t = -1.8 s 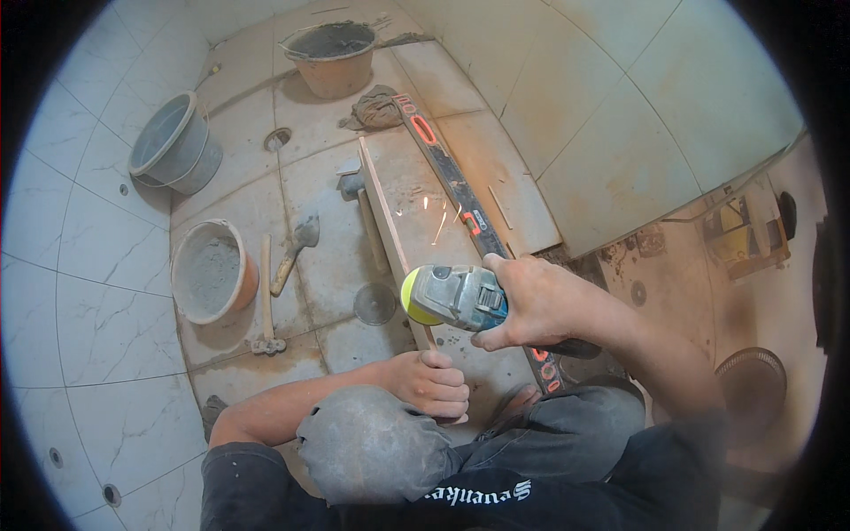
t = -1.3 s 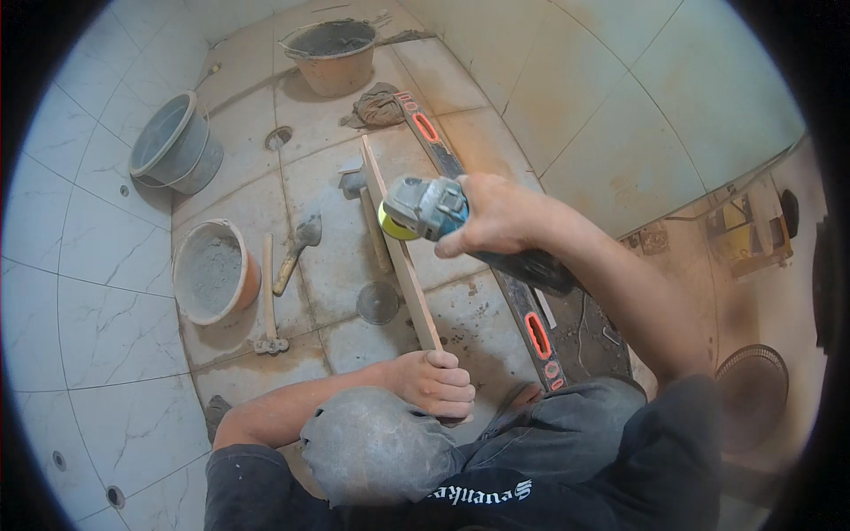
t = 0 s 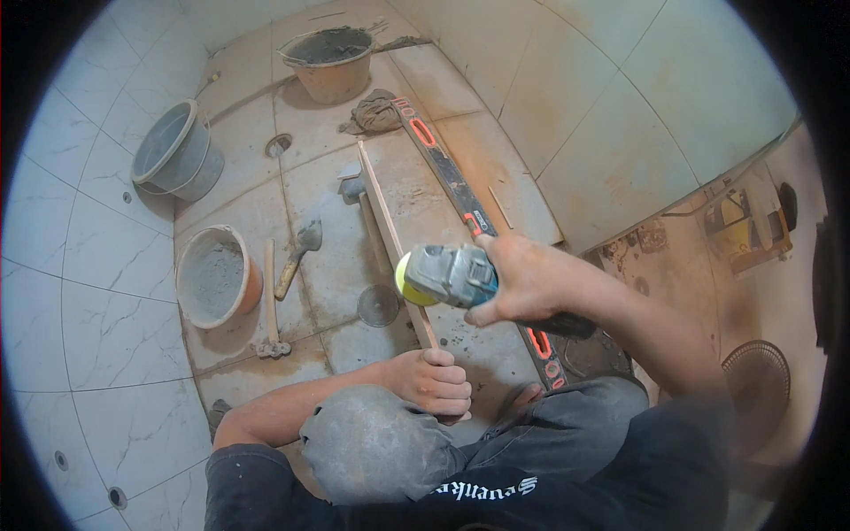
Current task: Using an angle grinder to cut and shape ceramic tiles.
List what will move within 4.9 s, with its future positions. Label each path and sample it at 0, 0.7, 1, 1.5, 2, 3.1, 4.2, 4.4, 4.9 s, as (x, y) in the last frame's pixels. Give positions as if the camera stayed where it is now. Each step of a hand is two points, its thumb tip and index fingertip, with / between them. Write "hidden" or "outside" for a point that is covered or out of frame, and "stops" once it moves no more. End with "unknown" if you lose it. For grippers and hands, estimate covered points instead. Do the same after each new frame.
blue and grey angle grinder with yellow disc: (478, 280) (441, 204) (415, 160) (411, 159) (480, 281) (420, 168) (441, 201) (417, 162) (440, 206)
right hand: (477, 319)/(492, 267) (437, 238)/(450, 212) (409, 195)/(433, 178) (405, 190)/(431, 173) (478, 316)/(489, 269) (414, 201)/(436, 182) (440, 240)/(458, 213) (413, 199)/(437, 178) (438, 242)/(460, 215)

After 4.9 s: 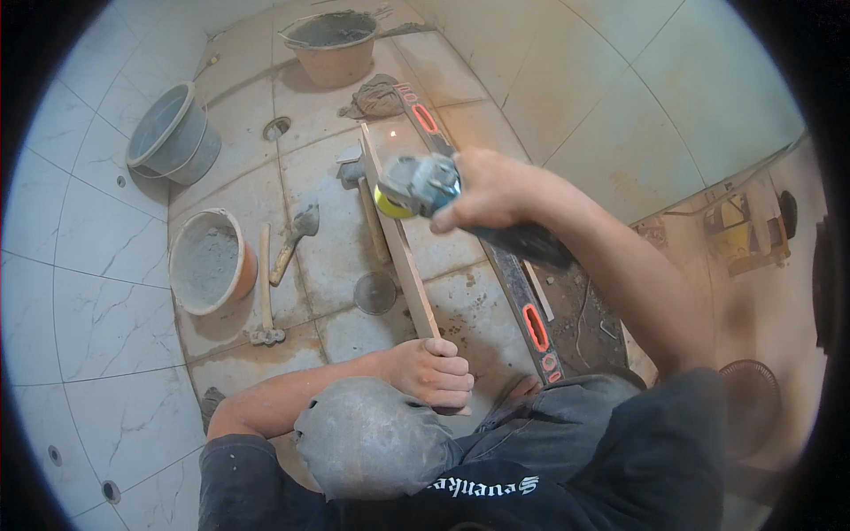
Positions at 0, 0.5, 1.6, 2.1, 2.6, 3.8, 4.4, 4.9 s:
blue and grey angle grinder with yellow disc: (445, 192) (489, 282) (422, 152) (486, 277) (436, 172) (486, 284) (414, 134) (442, 190)
right hand: (443, 230)/(465, 202) (495, 320)/(511, 264) (423, 184)/(447, 163) (497, 312)/(511, 258) (438, 206)/(460, 182) (489, 321)/(506, 266) (409, 167)/(428, 151) (443, 227)/(452, 200)

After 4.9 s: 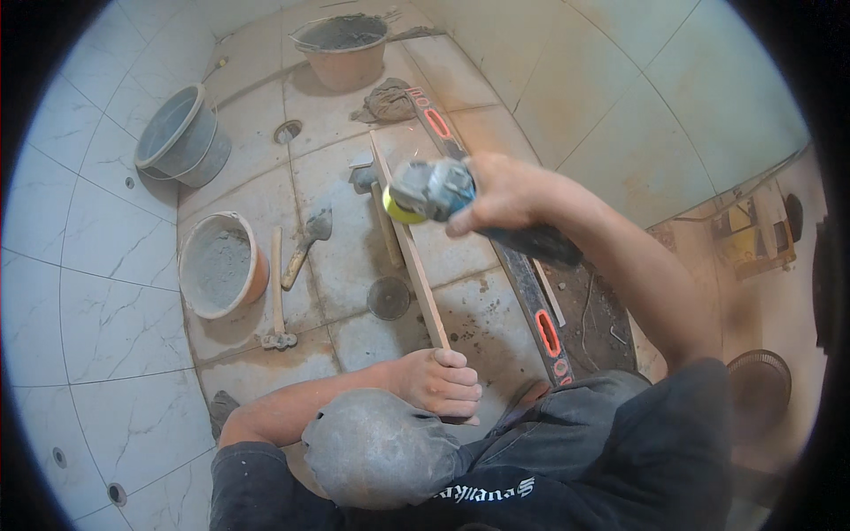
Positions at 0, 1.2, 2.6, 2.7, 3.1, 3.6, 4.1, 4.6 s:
blue and grey angle grinder with yellow disc: (460, 196) (427, 112) (531, 208) (538, 243) (520, 286) (489, 210) (468, 179) (517, 278)
beige ceramic tile: (416, 265) (410, 254) (389, 184) (391, 182) (393, 178) stops
left hand: (475, 418)/(458, 403) (475, 412)/(466, 404) (429, 278)/(400, 232) (430, 279)/(404, 233) (457, 291)/(403, 232) (442, 290)/(404, 232) (438, 284)/(403, 229) (446, 279)/(423, 235)
right hand: (461, 233)/(469, 206) (413, 124)/(434, 114) (524, 246)/(519, 200) (529, 283)/(526, 229) (518, 324)/(522, 269) (480, 246)/(484, 209) (465, 212)/(477, 196) (524, 313)/(523, 260)

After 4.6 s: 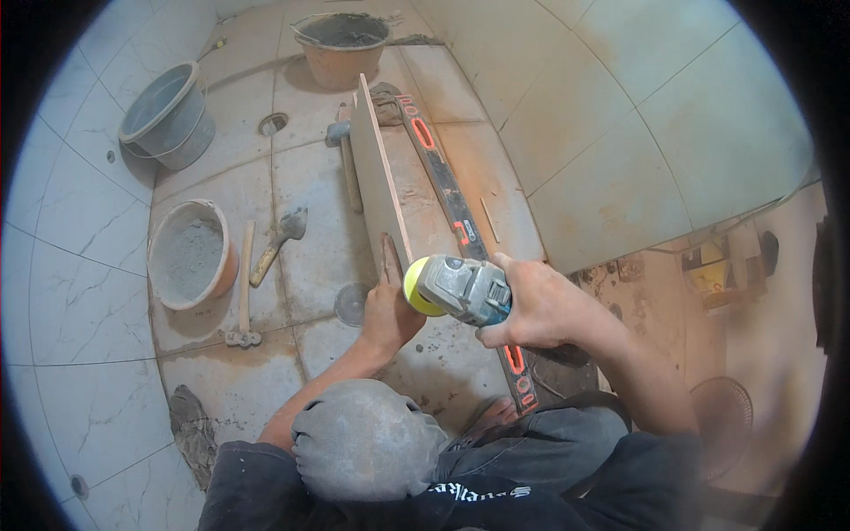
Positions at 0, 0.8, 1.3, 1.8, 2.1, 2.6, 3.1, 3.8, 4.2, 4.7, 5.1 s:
blue and grey angle grinder with yellow disc: (490, 296) (441, 160) (474, 259) (470, 233) (438, 177) (448, 222) (459, 263) (421, 160) (457, 260) (452, 234) (467, 281)
left hand: (417, 291)/(399, 244) (409, 294)/(380, 236) (411, 300)/(382, 242) (411, 304)/(380, 244) (404, 298)/(384, 253) (399, 292)/(389, 259) (401, 296)/(389, 254) (400, 297)/(372, 243) (403, 299)/(374, 242) (400, 291)/(385, 248) (402, 293)/(396, 261)
right hand: (495, 331)/(497, 279) (434, 192)/(443, 175) (475, 295)/(474, 255) (459, 269)/(464, 239) (431, 209)/(435, 187) (444, 258)/(451, 229) (464, 298)/(469, 252) (421, 191)/(437, 178) (460, 298)/(468, 256) (452, 274)/(457, 235) (473, 318)/(481, 268)

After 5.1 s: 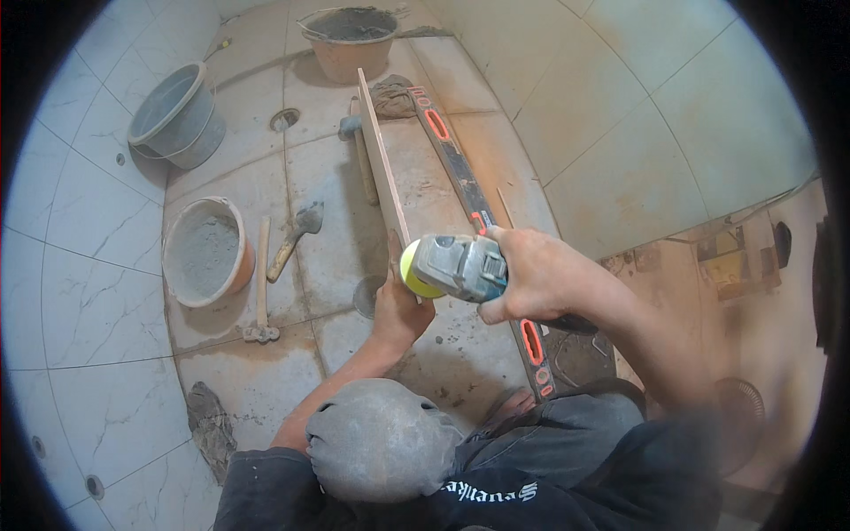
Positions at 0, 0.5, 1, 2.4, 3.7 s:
blue and grey angle grinder with yellow disc: (487, 272) (482, 261) (480, 249) (477, 245) (488, 276)
left hand: (420, 285)/(414, 253) (420, 283)/(412, 251) (423, 287)/(395, 237) (417, 284)/(408, 254) (426, 287)/(393, 237)
right hand: (494, 310)/(501, 259) (492, 301)/(496, 255) (483, 289)/(496, 247) (485, 288)/(492, 245) (496, 312)/(501, 261)

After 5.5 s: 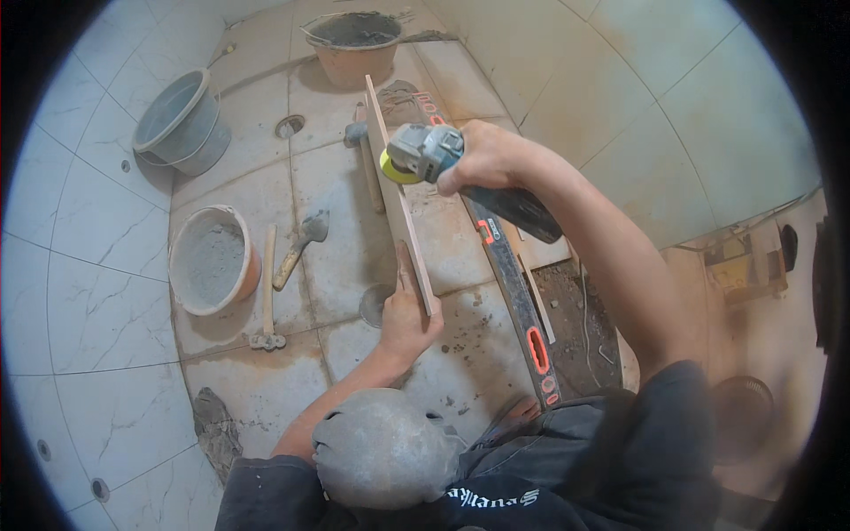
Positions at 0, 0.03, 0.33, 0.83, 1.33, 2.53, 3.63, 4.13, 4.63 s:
blue and grey angle grinder with yellow disc: (450, 161) (446, 155) (450, 165) (490, 256) (447, 144) (455, 161) (473, 213) (440, 130) (459, 182)
right hand: (452, 194)/(460, 175) (449, 187)/(459, 170) (455, 196)/(466, 179) (496, 294)/(495, 250) (447, 174)/(459, 160) (459, 191)/(464, 171) (482, 249)/(480, 213) (438, 160)/(449, 145) (465, 213)/(470, 189)

